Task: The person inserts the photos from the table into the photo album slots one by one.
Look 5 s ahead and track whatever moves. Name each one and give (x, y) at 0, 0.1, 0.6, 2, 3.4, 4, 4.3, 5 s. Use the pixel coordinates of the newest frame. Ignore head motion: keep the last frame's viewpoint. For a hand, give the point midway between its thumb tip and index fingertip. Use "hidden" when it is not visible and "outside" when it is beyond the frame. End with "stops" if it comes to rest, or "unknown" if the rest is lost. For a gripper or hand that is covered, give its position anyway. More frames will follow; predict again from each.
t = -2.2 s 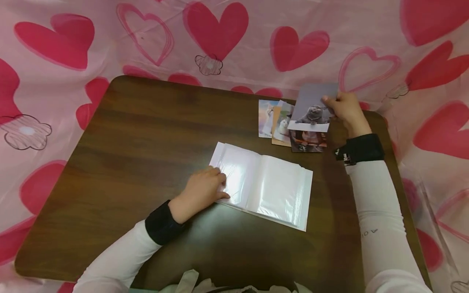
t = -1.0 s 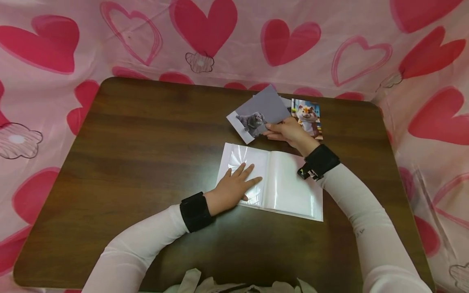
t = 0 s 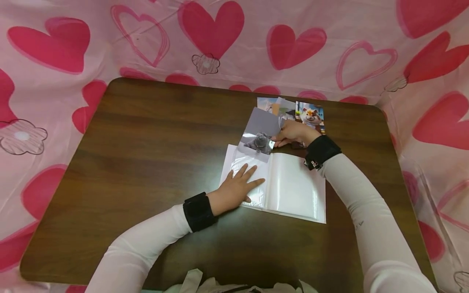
gray cat photo: (260, 133) (261, 131) (258, 137) (248, 173) (242, 175) (242, 175) (242, 175) hidden
left hand: (254, 191) (254, 191) (255, 196) (257, 203) (250, 202) stops
right hand: (270, 140) (271, 139) (266, 135) (258, 148) (320, 119) (318, 119) (320, 115) unknown

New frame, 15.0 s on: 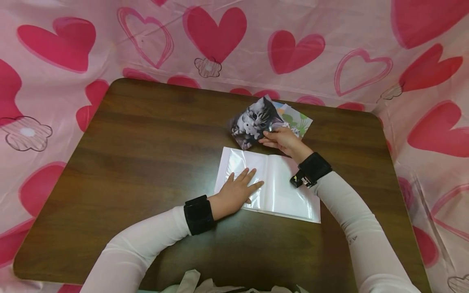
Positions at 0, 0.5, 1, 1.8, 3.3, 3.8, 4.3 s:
white photo album: (267, 185) (267, 185) (267, 185) (267, 185) (267, 185) (253, 183) hidden
black-and-white kitten photo: (256, 123) (257, 136) (251, 145) (247, 164) (243, 177) (229, 176) hidden
right hand: (261, 133) (265, 142) (261, 134) (254, 139) (256, 148) (304, 122) unknown

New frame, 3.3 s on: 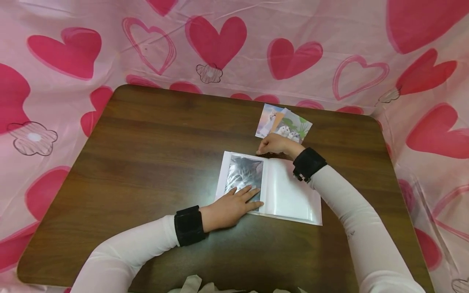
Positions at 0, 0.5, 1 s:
white photo album: (267, 188) (254, 186) hidden
black-and-white kitten photo: (244, 180) (231, 178) hidden
right hand: (257, 151) (303, 125) unknown

